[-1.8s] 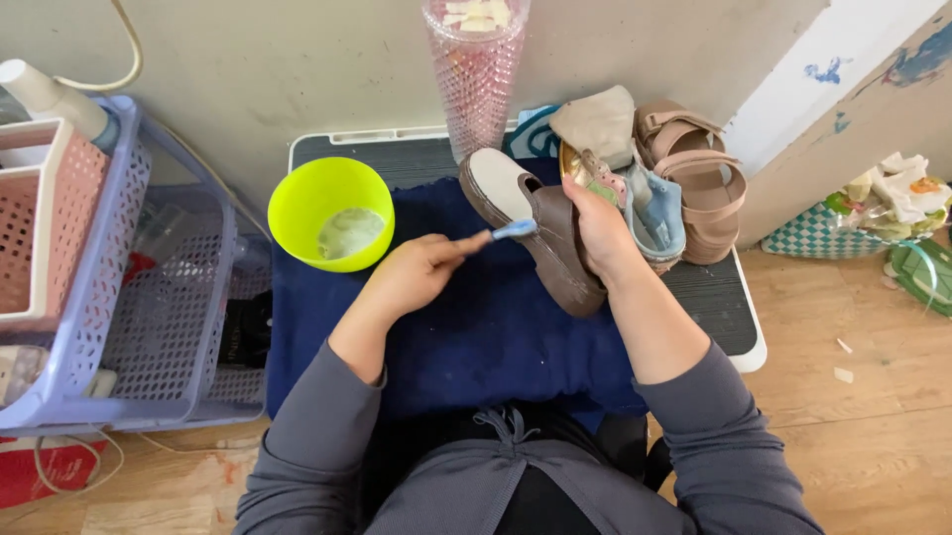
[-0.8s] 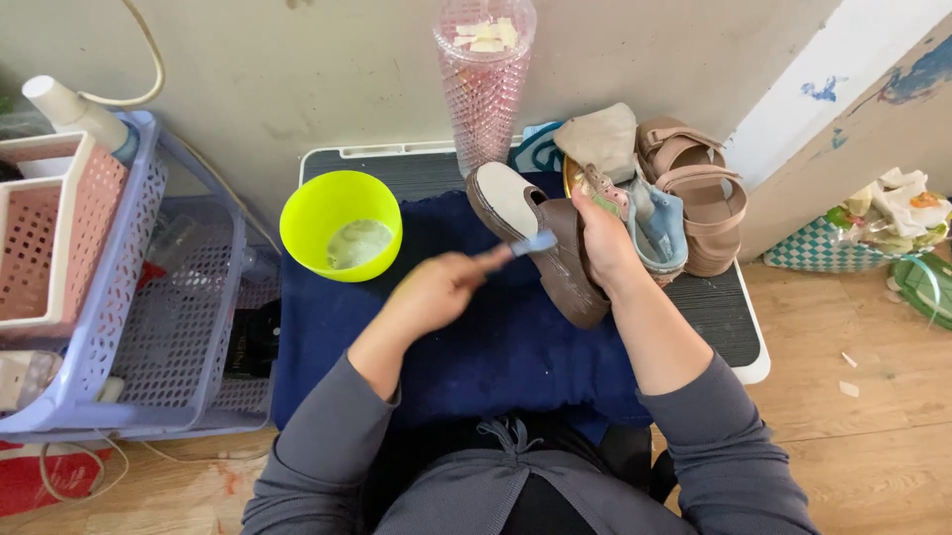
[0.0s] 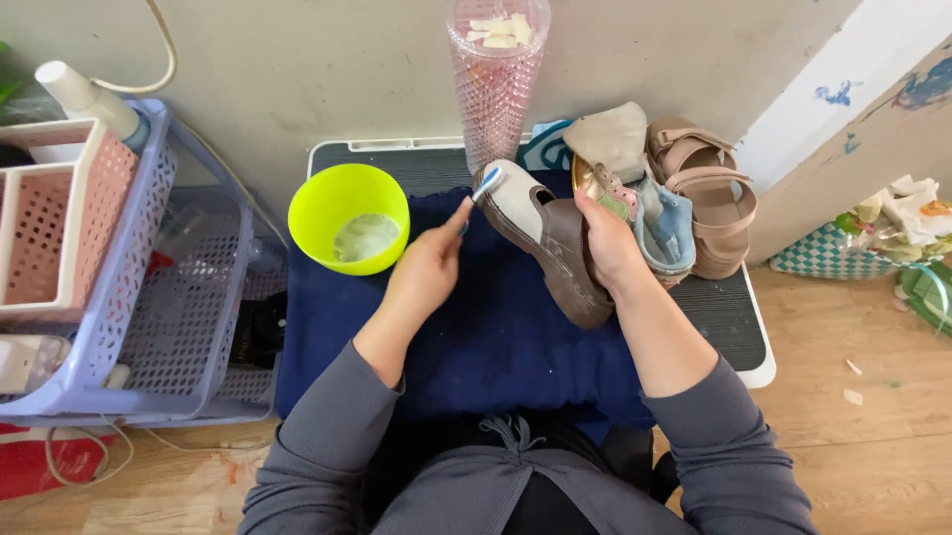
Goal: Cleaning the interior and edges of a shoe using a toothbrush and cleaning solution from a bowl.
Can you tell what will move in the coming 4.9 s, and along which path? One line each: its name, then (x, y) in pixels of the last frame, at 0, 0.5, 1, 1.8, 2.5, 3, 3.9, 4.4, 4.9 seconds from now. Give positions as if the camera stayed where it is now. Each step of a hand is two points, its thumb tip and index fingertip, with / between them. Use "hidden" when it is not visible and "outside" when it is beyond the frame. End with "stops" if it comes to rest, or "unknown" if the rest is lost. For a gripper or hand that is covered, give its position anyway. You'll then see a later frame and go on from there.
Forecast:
blue and white toothbrush: (473, 199) (487, 217) (479, 213) (496, 234) (461, 220) (487, 256) (460, 223) (492, 263) (473, 243)
left hand: (463, 248)/(478, 204) (462, 258)/(482, 222) (457, 258)/(479, 215) (470, 264)/(494, 231) (467, 241)/(453, 252) (485, 263)/(466, 273) (466, 245)/(457, 263) (483, 266)/(472, 281) (472, 255)/(462, 271)
right hand: (575, 190)/(557, 200) (527, 251)/(549, 266) (528, 246)/(538, 252) (528, 242)/(537, 253) (567, 219)/(564, 221) stops

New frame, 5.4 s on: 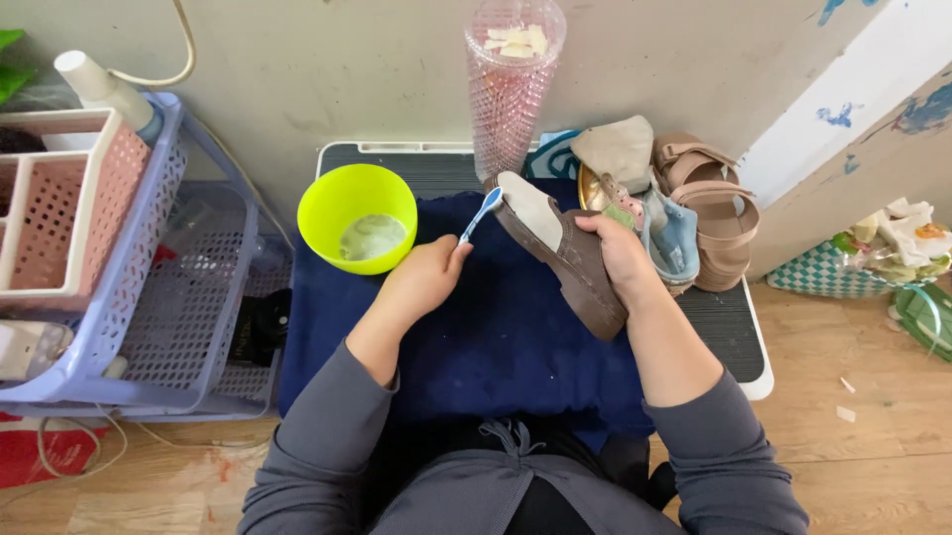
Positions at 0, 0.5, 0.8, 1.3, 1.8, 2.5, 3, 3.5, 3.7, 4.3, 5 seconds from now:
blue and white toothbrush: (469, 230) (511, 284) (497, 268) (474, 234) (507, 271) (513, 274) (496, 257) (472, 232) (475, 236) (502, 259) (511, 278)
left hand: (474, 249)/(461, 268) (501, 283)/(489, 298) (491, 268)/(482, 286) (480, 253)/(470, 271) (497, 274)/(486, 290) (503, 280)/(491, 295) (494, 270)/(481, 286) (473, 252)/(465, 271) (477, 255)/(469, 274) (493, 267)/(488, 286) (502, 286)/(492, 307)
right hand: (576, 224)/(572, 231) (571, 221)/(569, 230) (573, 222)/(571, 230) (572, 228)/(569, 235) (572, 226)/(569, 235) (568, 223)/(562, 238) (570, 221)/(565, 237) (562, 233)/(552, 242) (560, 236)/(550, 241) (558, 228)/(548, 239) (575, 221)/(569, 229)

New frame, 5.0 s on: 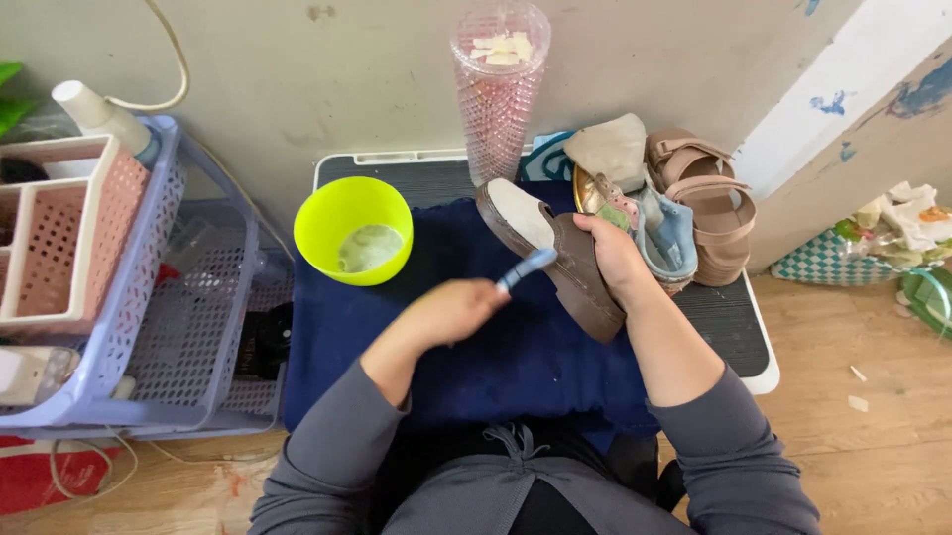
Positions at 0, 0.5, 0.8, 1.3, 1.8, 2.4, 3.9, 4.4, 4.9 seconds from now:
blue and white toothbrush: (509, 279) (478, 242) (491, 252) (517, 280) (522, 279) (477, 236) (461, 219) (466, 213) (461, 210)
left hand: (500, 289)/(492, 309) (483, 262)/(475, 281) (497, 272)/(484, 289) (509, 291)/(498, 306) (512, 291)/(504, 307) (478, 255)/(472, 256) (459, 238)/(459, 240) (465, 234)/(461, 234) (461, 243)/(460, 194)
right hand: (571, 220)/(566, 228) (573, 221)/(568, 229) (574, 218)/(565, 225) (583, 213)/(566, 223) (597, 212)/(549, 238) (551, 231)/(555, 259) (591, 315)/(615, 262) (589, 324)/(615, 285) (590, 321)/(617, 288)

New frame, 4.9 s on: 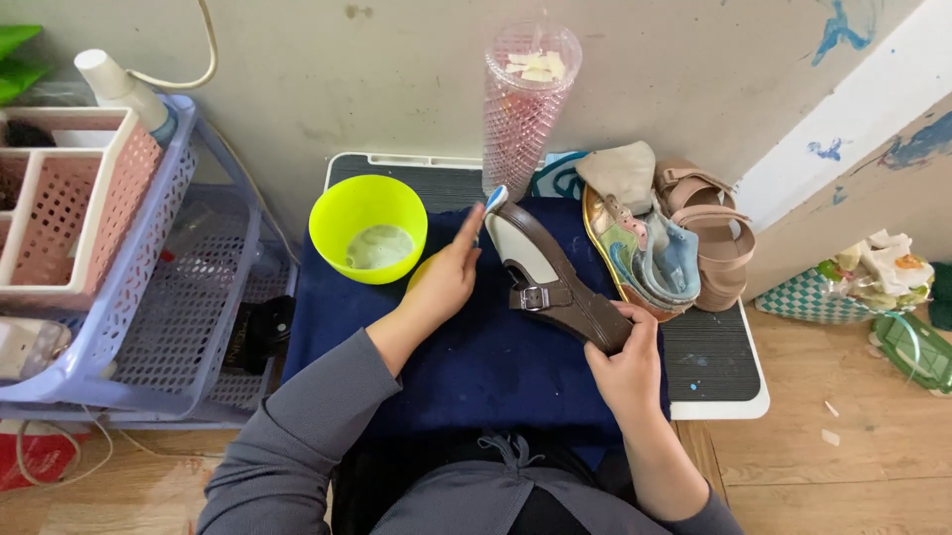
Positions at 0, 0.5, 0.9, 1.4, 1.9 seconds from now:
blue and white toothbrush: (479, 223) (505, 238) (523, 256) (526, 258) (482, 219)
left hand: (476, 256)/(479, 207) (488, 277)/(505, 230) (492, 286)/(517, 244) (490, 287)/(526, 249) (476, 265)/(487, 213)

